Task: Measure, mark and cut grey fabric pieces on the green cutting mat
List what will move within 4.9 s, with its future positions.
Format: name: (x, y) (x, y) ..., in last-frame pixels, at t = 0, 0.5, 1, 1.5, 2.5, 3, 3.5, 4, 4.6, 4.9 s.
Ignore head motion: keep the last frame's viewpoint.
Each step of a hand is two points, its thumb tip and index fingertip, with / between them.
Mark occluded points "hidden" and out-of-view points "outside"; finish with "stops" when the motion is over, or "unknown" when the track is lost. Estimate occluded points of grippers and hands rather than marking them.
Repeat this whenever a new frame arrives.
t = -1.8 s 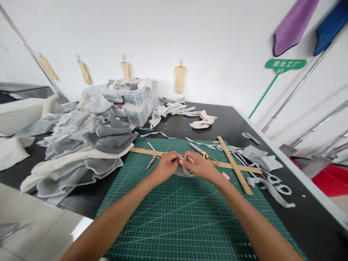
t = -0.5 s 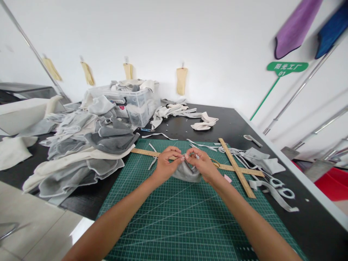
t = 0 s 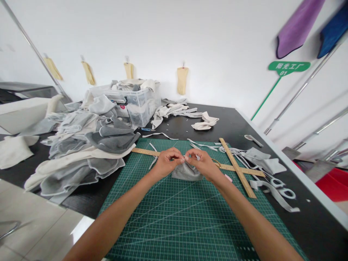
small grey fabric piece: (186, 171) (186, 170) (186, 171) (182, 161) (184, 154) (184, 159) (177, 160) (170, 183) (174, 186) (178, 177)
left hand: (185, 160)/(184, 159) (185, 159)/(182, 158) (186, 160)/(185, 155) (169, 144)/(166, 148) (166, 144)/(162, 145) (169, 145)/(166, 148) (166, 148)/(164, 149) (177, 155)/(175, 156) unknown
right hand: (185, 157)/(186, 160) (185, 157)/(185, 159) (183, 157)/(184, 160) (193, 150)/(198, 151) (200, 145)/(204, 136) (201, 147)/(201, 146) (190, 154)/(190, 154) (175, 173)/(170, 174) (176, 169)/(172, 172) (182, 162)/(179, 163)

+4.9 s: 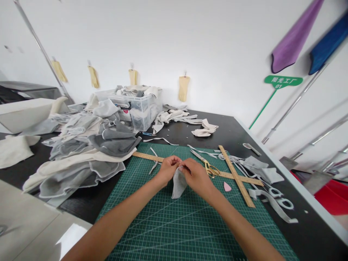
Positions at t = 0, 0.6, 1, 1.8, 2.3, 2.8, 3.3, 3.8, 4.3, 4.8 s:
small grey fabric piece: (178, 183) (183, 179) (184, 179) (185, 178) (185, 180) (191, 172) (194, 164) (194, 163) (191, 164) (187, 173)
left hand: (184, 164)/(181, 164) (184, 162)/(184, 162) (184, 162)/(184, 163) (184, 160)/(183, 164) (185, 163)/(185, 164) (190, 169)/(191, 170) (197, 178)/(186, 162) (190, 167)/(192, 174) (186, 162)/(184, 164) (192, 176)/(190, 164)
right hand: (183, 169)/(179, 170) (185, 163)/(184, 165) (185, 162)/(184, 166) (186, 163)/(182, 164) (186, 163)/(184, 159) (199, 155)/(198, 157) (209, 151)/(208, 154) (209, 153)/(209, 155) (205, 153)/(203, 154) (196, 159)/(194, 158)

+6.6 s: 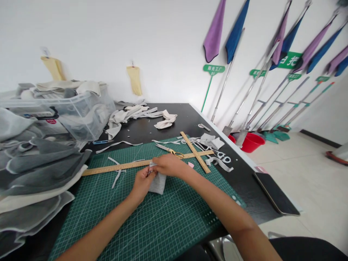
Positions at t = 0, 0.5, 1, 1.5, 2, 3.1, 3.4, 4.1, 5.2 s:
small grey fabric piece: (158, 181) (154, 181) (157, 184) (146, 169) (146, 167) hidden hidden (208, 142) (208, 142)
left hand: (159, 170)/(159, 170) (159, 168)/(161, 168) (161, 169)/(163, 171) (150, 160)/(153, 162) (149, 163)/(147, 157) (110, 152)/(112, 151) (127, 158)/(128, 156) unknown
right hand: (154, 168)/(157, 165) (155, 166)/(158, 165) (160, 165)/(162, 163) (150, 163)/(152, 160) (152, 160)/(148, 160) unknown

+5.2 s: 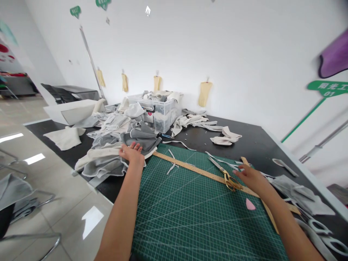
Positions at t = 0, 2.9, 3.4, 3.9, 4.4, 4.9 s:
large grey fabric square with white edging: hidden (198, 171) (206, 181) (205, 181) (221, 226) (199, 227)
right hand: (234, 170)/(237, 169) (236, 162)/(234, 156) (235, 171)/(232, 173) (245, 179)/(251, 183) (237, 190)/(236, 188) (219, 197)/(215, 186)

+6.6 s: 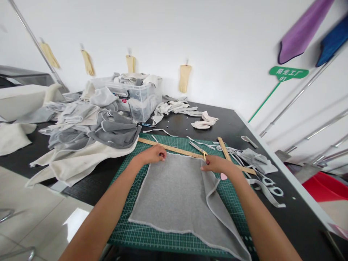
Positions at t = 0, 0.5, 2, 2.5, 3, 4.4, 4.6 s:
large grey fabric square with white edging: (179, 197) (182, 197) (185, 193) stops
left hand: (163, 160)/(163, 160) (150, 144)/(152, 145) (183, 180)/(189, 163) (187, 188)/(189, 163) (188, 177)/(187, 159) (184, 173)/(186, 159) (183, 171)/(185, 156)
right hand: (203, 168)/(207, 166) (210, 162)/(209, 159) (207, 156)/(207, 153) (215, 154)/(217, 152) (225, 159)/(228, 158) (220, 158)/(216, 157) (218, 156)/(215, 155)

